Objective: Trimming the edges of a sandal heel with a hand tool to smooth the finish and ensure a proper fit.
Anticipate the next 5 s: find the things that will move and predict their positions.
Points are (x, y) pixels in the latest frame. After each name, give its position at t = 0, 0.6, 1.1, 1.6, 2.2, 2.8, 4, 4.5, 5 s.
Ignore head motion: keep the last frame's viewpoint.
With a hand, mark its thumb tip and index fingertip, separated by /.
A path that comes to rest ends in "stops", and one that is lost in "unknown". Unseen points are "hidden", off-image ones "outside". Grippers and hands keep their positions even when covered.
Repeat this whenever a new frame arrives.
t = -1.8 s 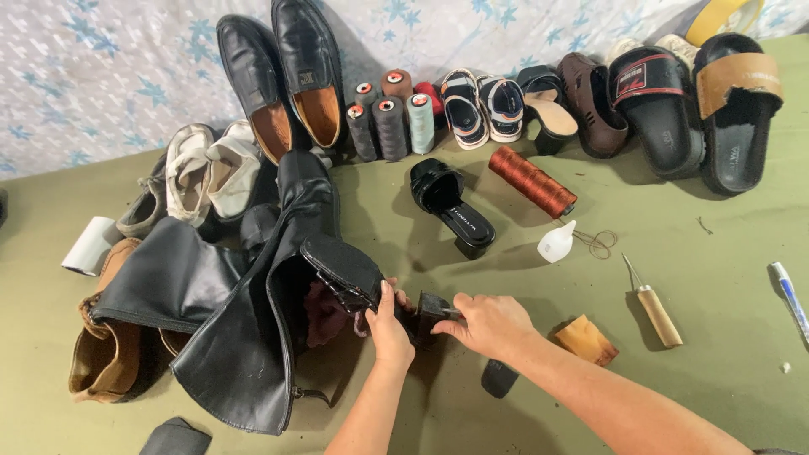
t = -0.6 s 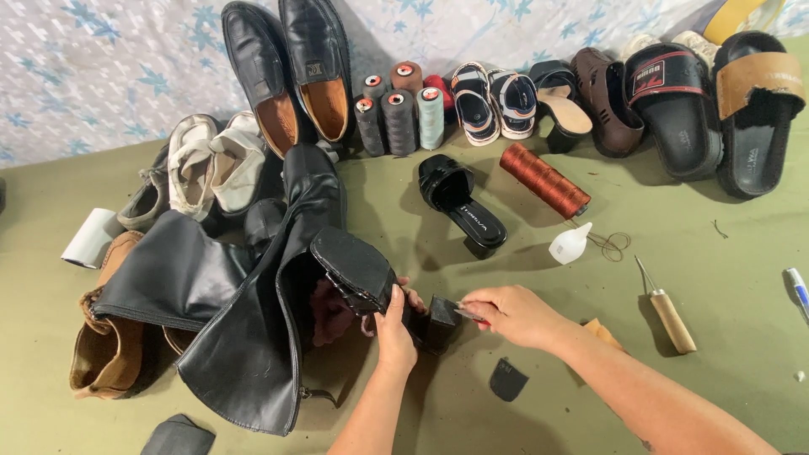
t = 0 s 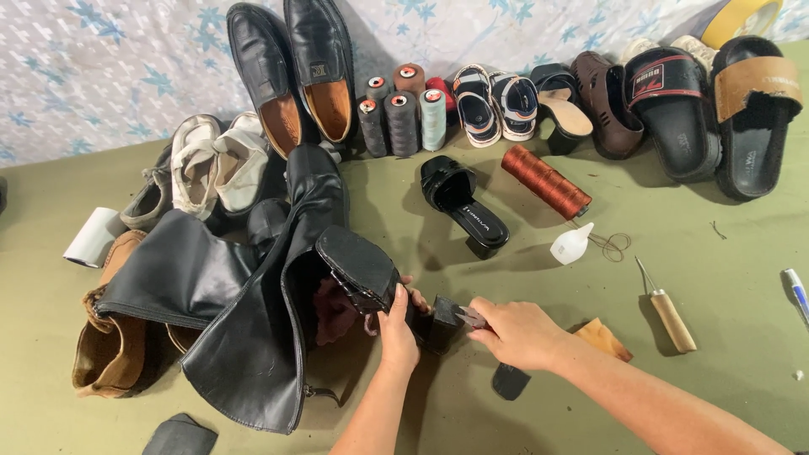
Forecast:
red-handled thread snips: (478, 321) (478, 312) hidden hidden (465, 313) hidden (460, 312) hidden hidden
right hand: (475, 330)/(482, 326) (446, 348)/(483, 318) (445, 329)/(481, 317) stops

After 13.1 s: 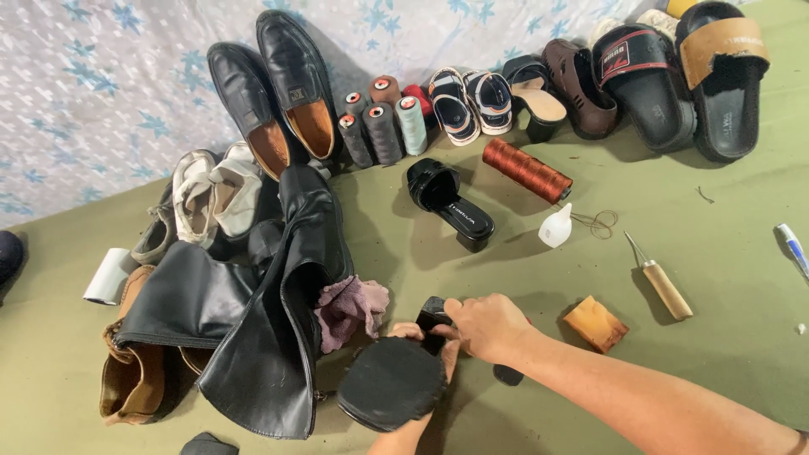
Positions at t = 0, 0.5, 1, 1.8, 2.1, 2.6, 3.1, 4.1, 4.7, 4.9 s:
black block-heeled sandal: hidden hidden hidden (392, 365) (402, 358) (402, 362) (410, 341) (374, 339) (386, 331) (392, 323)
red-handled thread snips: hidden hidden (452, 312) (460, 314) (460, 310) (453, 326) (531, 322) (474, 312) (493, 328) (495, 328)
right hand: (443, 333)/(468, 323) (445, 332)/(461, 321) (441, 327)/(468, 319) (444, 339)/(471, 320) (454, 336)/(478, 322) (457, 333)/(470, 330) (437, 331)/(469, 318) (453, 318)/(472, 321) (468, 307)/(477, 315) (467, 315)/(480, 317)

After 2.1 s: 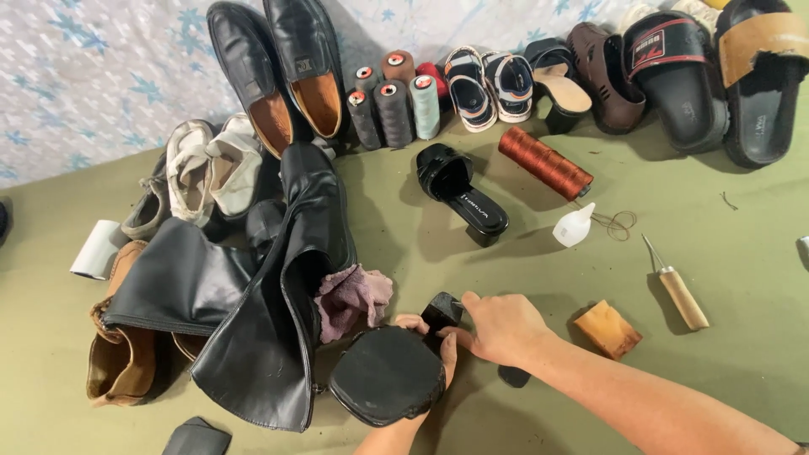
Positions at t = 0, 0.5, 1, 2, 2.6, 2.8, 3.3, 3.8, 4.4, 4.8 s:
black block-heeled sandal: (402, 360) (400, 359) (413, 338) (368, 332) (383, 325) (390, 317) (398, 319) (404, 325) (393, 324) (371, 323)
red-handled thread snips: (463, 307) (454, 323) (538, 325) (477, 310) (497, 328) (499, 328) (507, 334) (510, 335) stops
left hand: (461, 415)/(446, 395) (488, 442)/(468, 442) (449, 337)/(425, 338) (412, 326)/(402, 315) (426, 320)/(409, 297) (430, 319)/(416, 302) (437, 319)/(426, 311) (440, 322)/(434, 320) (426, 328)/(420, 315) (399, 332)/(396, 303)
right hand: (455, 333)/(481, 320) (458, 331)/(472, 327) (439, 329)/(472, 317) (455, 315)/(474, 320) (471, 305)/(480, 313) (470, 313)/(484, 316) (479, 310)/(489, 318) (488, 310)/(493, 319) (492, 315)/(492, 322) (502, 310)/(489, 318)

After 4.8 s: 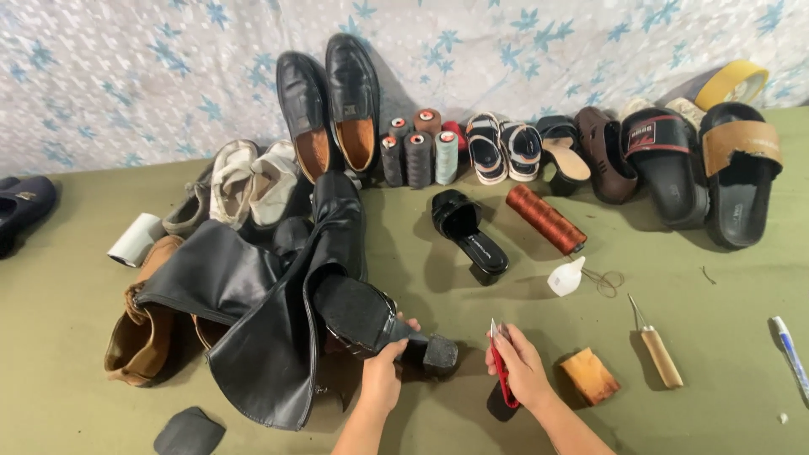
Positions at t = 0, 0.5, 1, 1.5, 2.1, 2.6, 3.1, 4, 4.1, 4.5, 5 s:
black block-heeled sandal: (382, 327) (390, 335) (395, 337) (395, 337) (395, 337) (395, 337) (398, 342) (400, 334) stops
red-handled thread snips: (502, 364) (502, 364) (499, 364) (500, 364) (501, 365) (499, 365) (482, 355) (477, 353) (478, 347) (476, 358) (502, 348)
left hand: (404, 341)/(404, 316) (411, 343)/(412, 360) (430, 381)/(427, 370) (451, 380)/(452, 361) (467, 367)/(465, 355) (416, 345)/(419, 338) (473, 388)/(444, 331) (471, 359)/(439, 314) (472, 359)/(439, 314) (465, 362)/(439, 313) (462, 351)/(446, 326)
right hand: (497, 335)/(485, 343) (499, 336)/(486, 342) (490, 338)/(482, 346) (488, 343)/(481, 348) (489, 343)/(483, 347) (489, 342)/(480, 343) (474, 363)/(492, 359) (469, 358)/(496, 354) (466, 358)/(498, 351) (466, 364)/(492, 361) (482, 348)/(510, 367)

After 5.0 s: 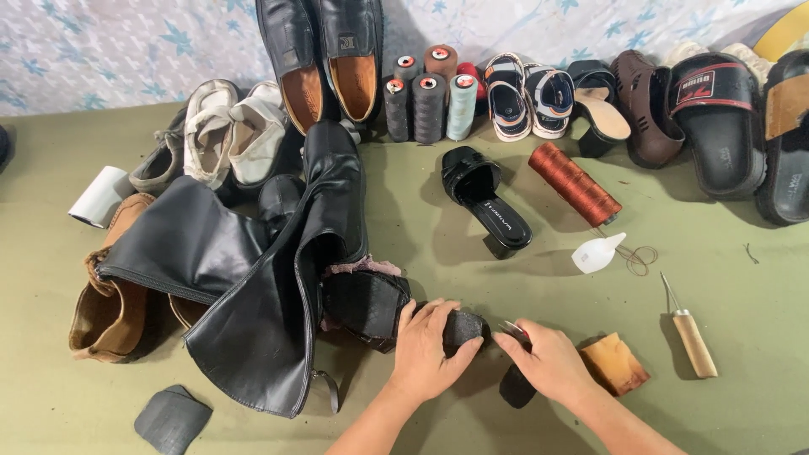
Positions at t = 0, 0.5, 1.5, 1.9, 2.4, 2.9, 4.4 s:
black block-heeled sandal: (404, 315) (403, 317) (405, 324) (405, 324) (405, 324) (419, 318) (425, 305)
red-handled thread snips: (520, 334) (520, 336) (521, 342) (521, 342) (507, 356) (511, 330) (514, 403)
left hand: (477, 340)/(459, 309) (471, 319)/(462, 325) (479, 404)/(470, 363) (491, 384)/(485, 338) (458, 412)/(451, 372) (442, 385)/(419, 350) (428, 297)/(442, 303)
right hand: (497, 333)/(528, 354) (498, 335)/(529, 354) (505, 345)/(525, 352) (506, 344)/(525, 351) (473, 380)/(490, 340) (487, 332)/(485, 314) (501, 372)/(488, 360)

